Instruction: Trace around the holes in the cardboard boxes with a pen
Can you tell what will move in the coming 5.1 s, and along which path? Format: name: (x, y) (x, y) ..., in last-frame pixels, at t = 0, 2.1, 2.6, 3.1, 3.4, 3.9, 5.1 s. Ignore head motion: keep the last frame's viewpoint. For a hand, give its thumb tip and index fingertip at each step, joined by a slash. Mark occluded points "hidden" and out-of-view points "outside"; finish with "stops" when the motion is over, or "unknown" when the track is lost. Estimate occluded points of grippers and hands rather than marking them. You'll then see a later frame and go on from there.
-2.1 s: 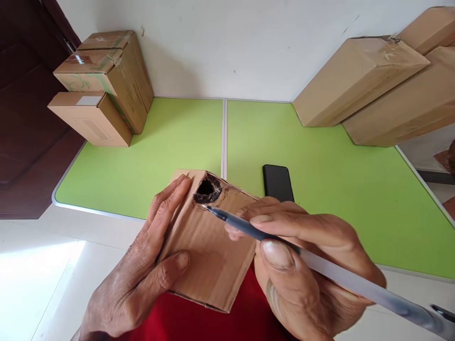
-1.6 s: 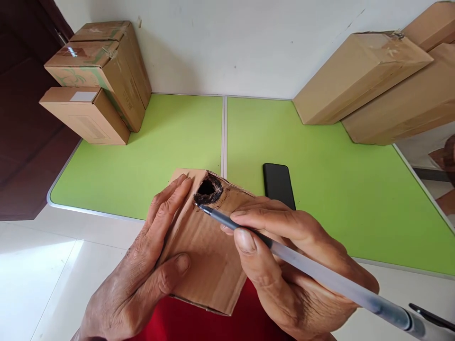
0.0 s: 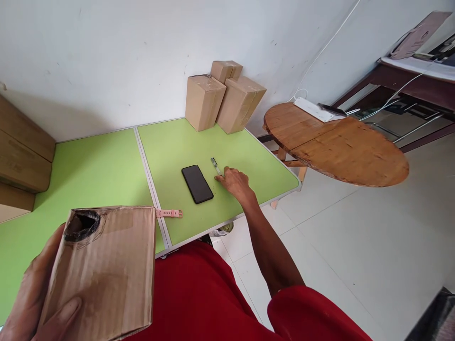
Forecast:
small cardboard box with a corner hole: hidden hidden hidden (107, 273) (114, 272) (108, 272) (51, 180)
black smartphone: (197, 184) (69, 323) (117, 271) (196, 191) (210, 186) (210, 186) (208, 182)
right hand: (217, 177)/(222, 175) (129, 265)/(89, 316) (149, 230)/(102, 260) (200, 179)/(187, 188) (207, 179)/(207, 185) (210, 185)/(217, 181) (59, 193)/(66, 170)

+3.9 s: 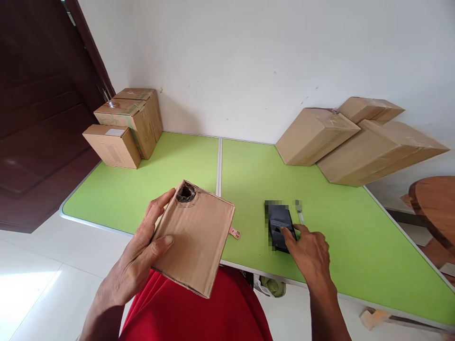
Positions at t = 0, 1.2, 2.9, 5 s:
small cardboard box with a corner hole: (195, 239) (173, 153) (166, 119) (166, 119)
left hand: (172, 233)/(172, 192) (161, 172)/(148, 139) (312, 121)/(304, 116) (146, 150)/(163, 153)
right hand: (284, 225)/(291, 225) (176, 164)/(177, 149) (312, 148)/(339, 151) unknown

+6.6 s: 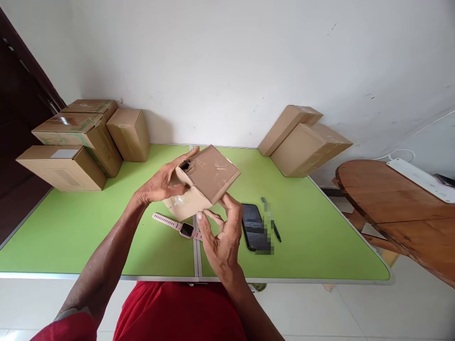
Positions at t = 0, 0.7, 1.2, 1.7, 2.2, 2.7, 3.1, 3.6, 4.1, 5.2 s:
black and clear pen: (272, 219) (272, 219) (272, 219) (272, 219) (272, 219) (272, 219) (272, 219) (272, 219) (272, 219) (329, 200)
long taped cardboard box with a corner hole: (204, 182) (199, 182) (216, 212) (226, 201) (223, 208) (224, 225) (191, 212) (187, 216) (197, 224) (199, 218)
left hand: (190, 192)/(203, 161) (185, 167)/(179, 153) (196, 196)/(190, 175) (216, 191)/(209, 169) (222, 182)/(220, 175) (230, 212)/(227, 203) (204, 214)/(194, 198) (194, 209)/(185, 194) (191, 204)/(188, 183) (192, 192)/(190, 185)
right hand: (200, 214)/(216, 193) (206, 185)/(221, 171) (216, 200)/(237, 181) (233, 182)/(236, 189) (234, 202)/(231, 203) (235, 208)/(228, 217) (201, 221)/(195, 208) (197, 224)/(190, 219) (222, 190)/(209, 201) (282, 194)/(289, 201)

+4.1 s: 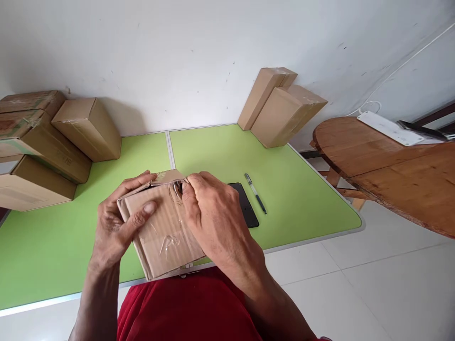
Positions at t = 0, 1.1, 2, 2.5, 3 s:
black and clear pen: (255, 193) (303, 169) (250, 201) (260, 144) hidden
long taped cardboard box with a corner hole: (164, 227) (167, 219) (166, 217) (162, 219) (159, 218)
left hand: (156, 204)/(151, 180) (156, 190)/(155, 182) (157, 192)/(157, 182) (152, 190)/(150, 179) (153, 187)/(147, 177)
right hand: (188, 181)/(178, 196) (259, 170)/(266, 177) (191, 189)/(189, 194) (219, 165)/(226, 182) unknown

